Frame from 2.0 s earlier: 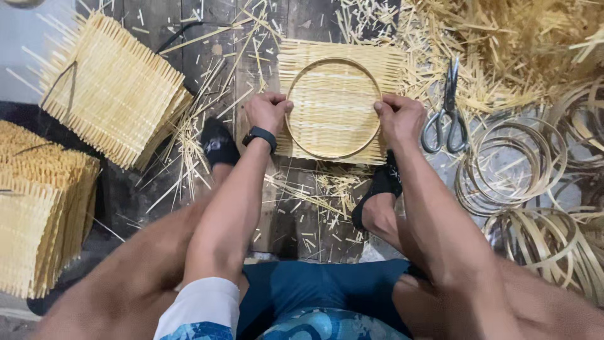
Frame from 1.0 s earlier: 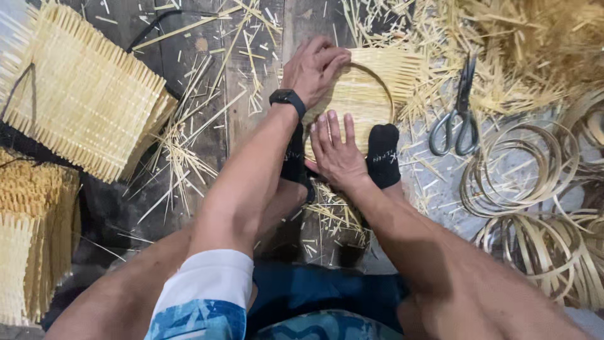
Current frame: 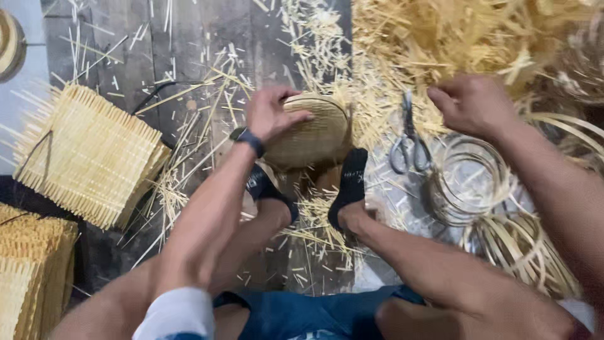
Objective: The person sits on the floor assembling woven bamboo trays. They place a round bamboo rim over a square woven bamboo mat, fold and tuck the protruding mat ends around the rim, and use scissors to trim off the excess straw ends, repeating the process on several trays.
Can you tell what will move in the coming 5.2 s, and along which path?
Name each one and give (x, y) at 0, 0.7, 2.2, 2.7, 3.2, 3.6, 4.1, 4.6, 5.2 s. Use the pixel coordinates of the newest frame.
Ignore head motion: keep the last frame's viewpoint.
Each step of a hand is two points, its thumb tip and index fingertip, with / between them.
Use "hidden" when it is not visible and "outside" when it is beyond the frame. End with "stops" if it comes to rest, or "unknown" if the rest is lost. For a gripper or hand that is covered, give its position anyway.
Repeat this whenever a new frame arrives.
black metal scissors: (409, 138) (406, 122) (347, 121) (348, 125) (355, 129) (348, 129) (340, 129) (350, 140) (344, 143)
round wooden mold with handle: hidden (304, 133) (307, 144) (301, 152) (301, 151) (303, 154) (305, 156) (297, 163) (300, 165)
woven bamboo mat: (307, 132) (339, 102) (331, 164) (303, 184) (283, 116) (284, 121) (266, 162) (276, 124) (300, 124)
round bamboo rim: (307, 130) (311, 129) (306, 140) (300, 147) (301, 146) (303, 151) (305, 153) (298, 160) (300, 163)
left hand: (308, 119)/(297, 100) (326, 131)/(313, 99) (319, 164)/(321, 125) (316, 170)/(321, 137) (322, 163)/(300, 120) (315, 182)/(315, 134) (327, 165)/(308, 134) (311, 188)/(319, 154) (322, 173)/(287, 141)
right hand: (434, 98)/(438, 94) (401, 140)/(419, 129) (361, 134)/(378, 122) (363, 129)/(370, 120) (362, 133)/(375, 124) (356, 142)/(368, 124) (357, 141)/(364, 125) (357, 146)/(371, 142) (354, 152)/(368, 140)

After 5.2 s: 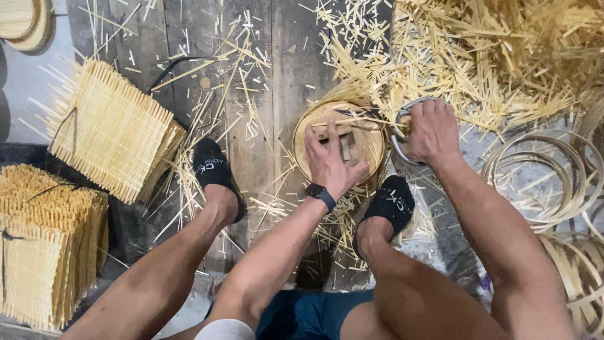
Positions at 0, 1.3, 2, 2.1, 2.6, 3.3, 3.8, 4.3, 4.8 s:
black metal scissors: (396, 123) (385, 130) (429, 128) stops
round wooden mold with handle: (340, 144) (332, 160) (329, 174) (329, 174) (328, 169) (334, 154) (356, 155) (391, 166) (346, 152)
woven bamboo mat: (344, 97) (331, 124) hidden hidden hidden (334, 193) (353, 143) (307, 164) hidden
round bamboo rim: (340, 144) (331, 161) (329, 170) (330, 171) (328, 169) (334, 154) (353, 145) (307, 164) hidden
left hand: (364, 159)/(327, 118) (322, 192)/(357, 171) (344, 132)/(339, 128) (343, 134)/(337, 128) (292, 153)/(288, 148) (314, 187)/(318, 184) (336, 170)/(331, 145) (271, 161)/(271, 160) (316, 130)/(323, 131)
right hand: (407, 134)/(428, 121) (404, 140)/(413, 129) (370, 167)/(375, 163) (365, 164)/(369, 165) (367, 174)/(371, 170) (366, 179)/(364, 183) (356, 168)/(367, 149) (419, 178)/(404, 154) (391, 148)/(368, 140)

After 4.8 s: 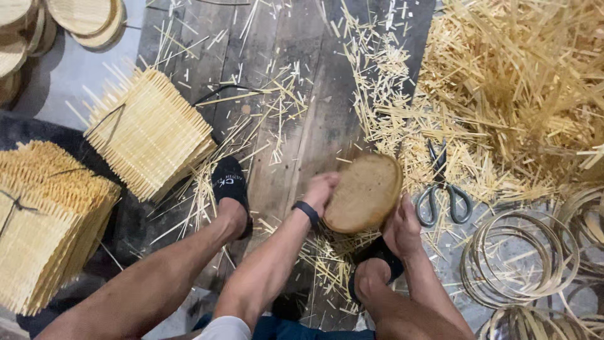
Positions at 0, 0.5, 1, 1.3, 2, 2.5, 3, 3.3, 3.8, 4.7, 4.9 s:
round wooden mold with handle: (362, 194) (342, 174) (342, 174) (342, 174) hidden hidden hidden hidden hidden hidden hidden
stack of woven bamboo mats: (149, 134) (150, 127) (249, 102) (239, 120) stops
woven bamboo mat: hidden hidden (244, 103) (233, 82) (339, 182) (331, 195) stops
round bamboo rim: hidden hidden hidden hidden hidden (513, 277) (527, 265) outside outside (341, 200) (338, 193)
left hand: (338, 169)/(343, 172) (183, 157)/(161, 133) (249, 137)/(248, 139) (218, 117)/(222, 108) (302, 179)/(299, 173) (275, 181)/(254, 164) (347, 202)/(340, 184) (407, 288)/(409, 271) (347, 205)/(345, 252) (285, 162)/(292, 167) (297, 173)/(296, 164)
right hand: (406, 197)/(384, 187) (375, 201)/(368, 209) (377, 204)/(368, 211) (387, 207)/(376, 210) (374, 191)/(380, 184) (462, 266)/(486, 267) (491, 299)/(497, 295) (466, 318)/(477, 308) (358, 269)/(363, 274) (398, 212)/(403, 203) (382, 196)/(387, 193)

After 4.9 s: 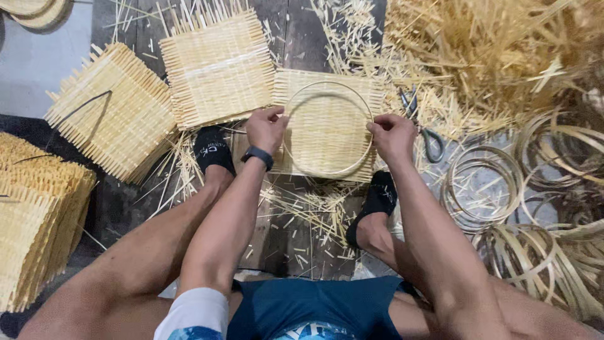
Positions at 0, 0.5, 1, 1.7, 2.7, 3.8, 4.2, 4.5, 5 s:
black metal scissors: (418, 127) (418, 127) (418, 127) (418, 127) (418, 127) (408, 152) (417, 136) (387, 144) (387, 137)
round wooden mold with handle: hidden hidden hidden hidden hidden (313, 134) (329, 133) (330, 134) (335, 139)
woven bamboo mat: (327, 124) (327, 124) (327, 124) (317, 121) (320, 128) (352, 123) (357, 148) (305, 110) (364, 161)
round bamboo rim: (328, 129) (322, 134) (321, 133) (316, 134) (321, 133) (314, 132) (331, 131) (331, 132) (337, 138)
left hand: (287, 114)/(284, 106) (279, 128)/(276, 122) (281, 131)/(276, 124) (282, 120)/(274, 114) (318, 86)/(314, 93) (336, 140)/(297, 105) (341, 152)/(326, 104) (338, 153)/(327, 105) (350, 158)/(343, 109)
right hand: (371, 125)/(375, 123) (364, 129)/(367, 125) (362, 124)/(367, 122) (328, 148)/(344, 119) (338, 92)/(343, 106) (399, 176)/(401, 174) (389, 151)/(386, 161) (372, 161)/(380, 173) (391, 152)/(405, 145)

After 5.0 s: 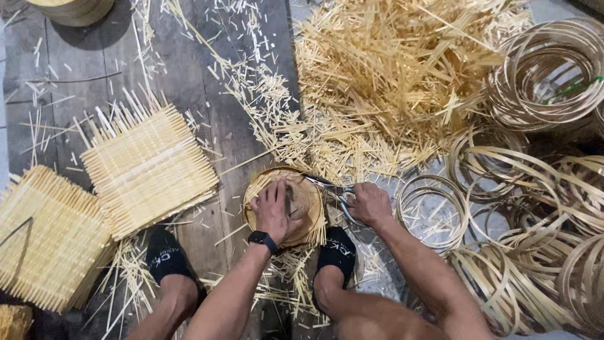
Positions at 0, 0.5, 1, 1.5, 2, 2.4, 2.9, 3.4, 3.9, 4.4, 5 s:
black metal scissors: (335, 191) (325, 186) (332, 183) (326, 181) (323, 180) (322, 179) (334, 185) (325, 182) (310, 184) (318, 184) (359, 167)
round wooden mold with handle: (285, 206) (284, 211) (285, 205) (286, 206) (286, 210) (279, 206) (277, 206) (272, 204) (277, 208) (276, 210) (282, 216)
woven bamboo mat: (313, 229) (305, 244) (285, 174) (259, 189) (268, 181) (278, 174) (278, 174) (264, 173) (273, 177) (272, 179) hidden
round bamboo rim: (285, 206) (284, 211) (285, 205) (286, 206) (286, 210) (280, 206) (278, 206) (272, 204) (277, 208) (276, 210) (278, 213)
left hand: (303, 222)/(283, 177) (295, 228)/(298, 183) (294, 223)/(281, 181) (280, 228)/(296, 184) (306, 217)/(291, 184) (293, 229)/(295, 191) (298, 230)/(299, 191) (293, 221)/(282, 183) (286, 236)/(299, 197) (300, 227)/(284, 190) (274, 190)/(258, 168)
right hand: (345, 203)/(356, 192) (345, 197)/(352, 185) (345, 191)/(348, 181) (341, 193)/(349, 180) (343, 192)/(350, 181) (340, 190)/(339, 174) (335, 190)/(344, 182) (329, 191)/(340, 172) (331, 187)/(342, 177) (337, 189)/(344, 181) (355, 178)/(382, 170)

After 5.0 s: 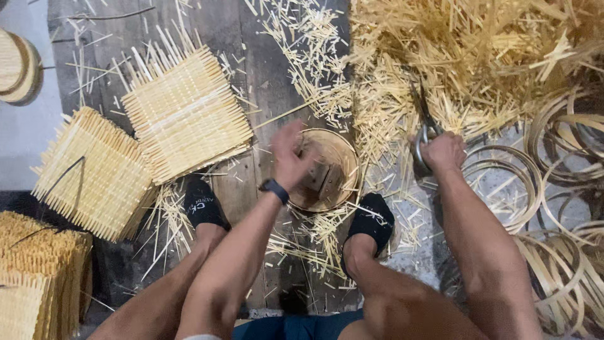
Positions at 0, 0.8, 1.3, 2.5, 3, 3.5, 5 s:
black metal scissors: (425, 127) (405, 132) stops
round wooden mold with handle: (319, 172) (319, 172) (324, 177) (347, 161) (393, 155) (328, 140) (323, 140)
woven bamboo mat: hidden hidden hidden (343, 139) (291, 89) outside hidden
round bamboo rim: (319, 172) (327, 178) (324, 177) (341, 148) (290, 89) outside hidden
woven bamboo mat: (186, 114) (186, 114) (186, 114) (186, 114) (186, 114) (186, 114) (135, 49)
left hand: (317, 146)/(301, 120) (318, 131)/(311, 132) (286, 169)/(279, 169) (311, 146)/(317, 136) (265, 117)/(276, 117) (289, 131)/(290, 127) (128, 82)/(128, 77)
right hand: (410, 140)/(445, 134) (358, 167)/(363, 171) (360, 182)/(365, 185) (364, 164)/(349, 155) (419, 167)/(405, 148) (366, 150)/(347, 147) (380, 158)/(365, 166)

